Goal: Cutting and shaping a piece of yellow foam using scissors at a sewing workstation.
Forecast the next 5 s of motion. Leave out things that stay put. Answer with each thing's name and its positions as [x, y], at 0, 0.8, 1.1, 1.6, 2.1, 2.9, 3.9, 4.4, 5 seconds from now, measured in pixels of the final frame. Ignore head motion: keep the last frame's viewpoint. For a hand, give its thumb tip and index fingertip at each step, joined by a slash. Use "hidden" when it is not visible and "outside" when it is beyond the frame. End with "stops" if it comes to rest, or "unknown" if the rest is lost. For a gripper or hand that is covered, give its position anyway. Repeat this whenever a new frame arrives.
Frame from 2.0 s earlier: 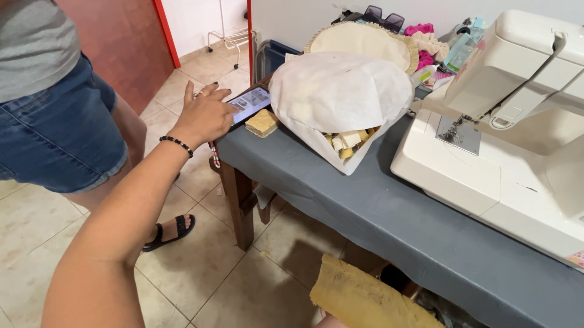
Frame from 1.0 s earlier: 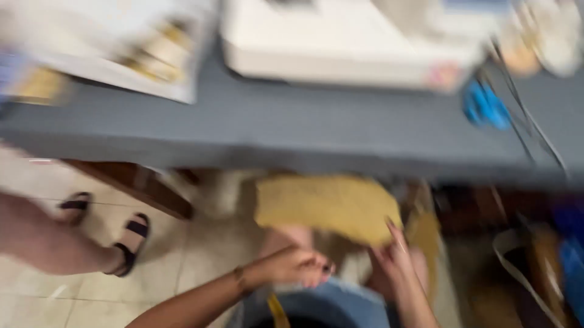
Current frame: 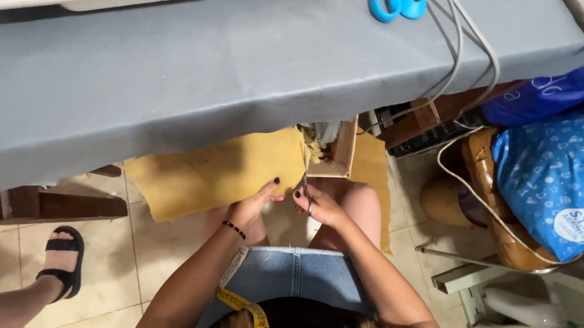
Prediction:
yellow foam sheet: [222, 173] [230, 169] [226, 171] [238, 166] [241, 167] [251, 171] [254, 170] [244, 165] [234, 166]
silver metal scissors: [306, 182] [313, 178] [307, 180] [322, 179] [311, 183] [318, 181] [320, 177] [332, 177] [306, 191]
left hand: [278, 178]/[281, 176] [278, 187]/[280, 183] [276, 186]/[280, 190] [278, 187]/[278, 186] [278, 188]/[282, 195] [279, 201]/[283, 201] [280, 203]/[283, 199] [279, 186]/[279, 183] [281, 186]/[283, 193]
right hand: [293, 194]/[298, 201] [304, 198]/[312, 199] [292, 191]/[302, 199] [314, 199]/[317, 199] [296, 194]/[302, 204] [305, 203]/[316, 200] [313, 199]/[327, 198] [323, 198]/[324, 198] [292, 205]/[299, 211]

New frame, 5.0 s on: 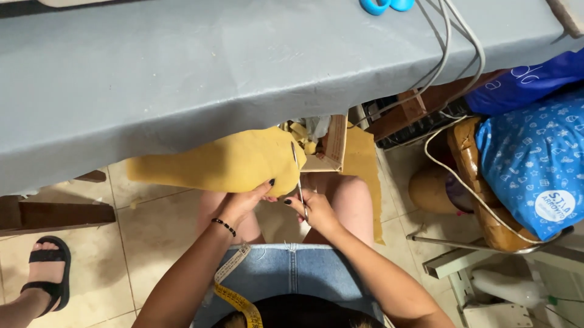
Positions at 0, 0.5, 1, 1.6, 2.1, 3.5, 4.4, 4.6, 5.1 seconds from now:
yellow foam sheet: [226, 163] [227, 164] [233, 163] [237, 161] [241, 163] [208, 171] [201, 182] [197, 177] [212, 178]
silver metal scissors: [300, 185] [299, 171] [306, 181] [301, 176] [311, 177] [291, 180] [284, 180] [282, 179] [293, 186]
left hand: [274, 181]/[277, 189] [275, 180]/[278, 187] [275, 183]/[275, 182] [276, 183]/[277, 182] [275, 186]/[278, 185] [270, 174]/[271, 169] [272, 168]/[272, 184] [270, 165]/[268, 169] [270, 165]/[273, 188]
right hand: [287, 200]/[294, 205] [286, 181]/[291, 197] [298, 198]/[306, 197] [288, 191]/[296, 203] [302, 194]/[308, 198] [277, 198]/[286, 201] [269, 194]/[272, 206] [269, 187]/[269, 206] [280, 197]/[281, 208]

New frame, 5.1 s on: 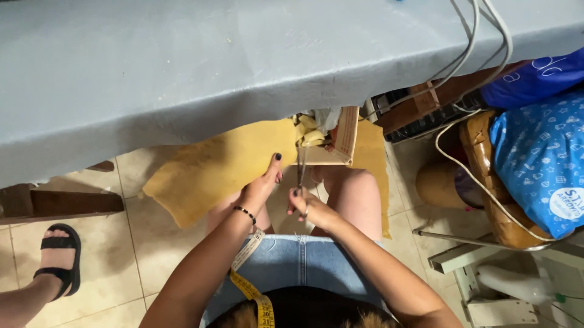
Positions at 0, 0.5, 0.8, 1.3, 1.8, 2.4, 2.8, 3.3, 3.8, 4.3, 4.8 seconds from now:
yellow foam sheet: [219, 167] [212, 167] [219, 163] [225, 167] [223, 161] [220, 161] [230, 155] [229, 156] [231, 156] [226, 161] [224, 160]
silver metal scissors: [300, 176] [290, 169] [300, 170] [307, 164] [315, 164] [304, 170] [314, 166] [307, 164] [308, 178] [301, 171] [297, 178]
left hand: [278, 154]/[281, 178] [289, 151]/[284, 171] [288, 162]/[283, 162] [290, 167]/[286, 183] [288, 166]/[283, 182] [288, 170]/[285, 185] [288, 170]/[283, 187] [289, 174]/[279, 192] [292, 167]/[287, 184] [289, 160]/[286, 179] [289, 164]/[286, 187]
right hand: [288, 187]/[288, 198] [277, 174]/[275, 194] [289, 180]/[289, 198] [296, 173]/[295, 184] [305, 180]/[307, 185] [293, 177]/[296, 191] [310, 182]/[311, 191] [296, 177]/[301, 188] [296, 195]/[303, 199] [287, 183]/[290, 193] [285, 197]/[287, 204]

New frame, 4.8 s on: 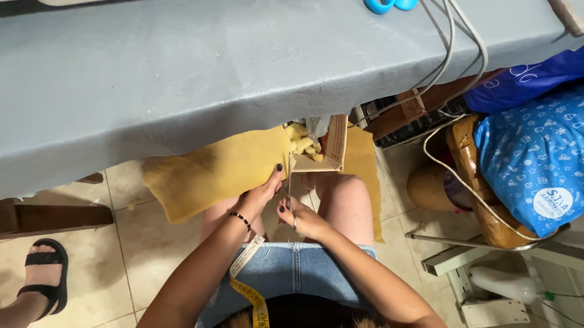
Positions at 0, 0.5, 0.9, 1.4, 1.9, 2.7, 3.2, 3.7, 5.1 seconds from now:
yellow foam sheet: [216, 171] [216, 171] [217, 170] [219, 169] [219, 165] [230, 158] [238, 159] stops
silver metal scissors: [289, 187] [289, 181] [300, 184] [293, 175] [299, 183] [303, 169] [298, 166] [306, 169] [297, 176]
left hand: [281, 173]/[279, 196] [283, 159]/[281, 174] [283, 163]/[278, 190] [290, 176]/[289, 177] [285, 168]/[282, 179] [282, 168]/[278, 176] [289, 182]/[283, 186] [286, 181]/[282, 180] [282, 189]/[282, 190]
right hand: [278, 206]/[281, 213] [277, 191]/[278, 208] [293, 199]/[299, 209] [280, 186]/[285, 199] [294, 199]/[294, 210] [297, 180]/[296, 195] [284, 178]/[290, 188] [298, 183]/[296, 194] [282, 197]/[294, 196]

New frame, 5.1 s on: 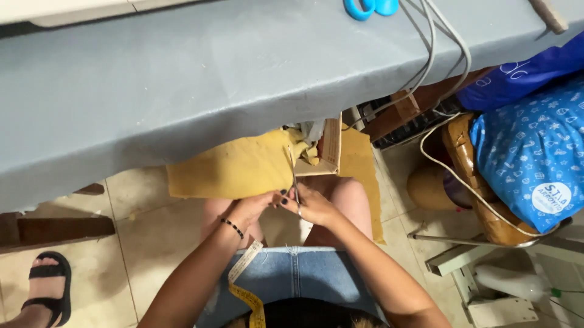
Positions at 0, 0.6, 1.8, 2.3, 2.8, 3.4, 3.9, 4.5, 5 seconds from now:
yellow foam sheet: [234, 168] [236, 165] [245, 191] [230, 228] [231, 184] [215, 189] [205, 196] [200, 193] [209, 194]
silver metal scissors: [295, 182] [296, 179] [339, 152] [313, 155] [301, 177] [311, 191] [291, 173] [294, 177] [301, 182]
left hand: [281, 196]/[281, 196] [283, 193]/[280, 188] [242, 250]/[244, 236] [174, 305]/[174, 295] [200, 195]/[181, 161] [267, 175]/[275, 167] [261, 178]/[268, 173] [258, 181]/[262, 177] [263, 178]/[268, 171]
right hand: [281, 204]/[293, 202] [283, 199]/[291, 203] [333, 157]/[311, 159] [301, 158]/[286, 162] [269, 178]/[279, 175] [302, 196]/[298, 211] [283, 179]/[285, 194] [287, 191]/[294, 204] [293, 198]/[297, 212]

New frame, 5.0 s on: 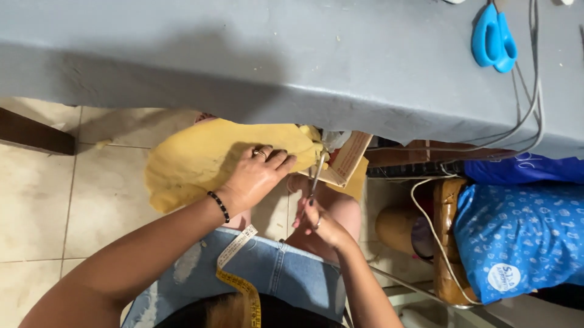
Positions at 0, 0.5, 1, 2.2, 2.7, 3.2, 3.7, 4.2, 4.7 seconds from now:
yellow foam sheet: [224, 160] [223, 166] [223, 159] [238, 161] [232, 161] [232, 158] [230, 155] [233, 154] [237, 152]
left hand: [285, 167]/[293, 161] [290, 166]/[297, 164] [293, 178]/[299, 175] [306, 171]/[310, 166] [296, 168]/[304, 163] [289, 179]/[298, 176] [290, 176]/[297, 173] [290, 187]/[294, 188] [289, 183]/[291, 184]
right hand: [304, 197]/[297, 210] [292, 183]/[290, 199] [304, 191]/[302, 201] [304, 179]/[289, 194] [304, 188]/[299, 204] [299, 191]/[293, 201] [296, 188]/[294, 206] [305, 195]/[297, 205] [300, 200]/[297, 214]

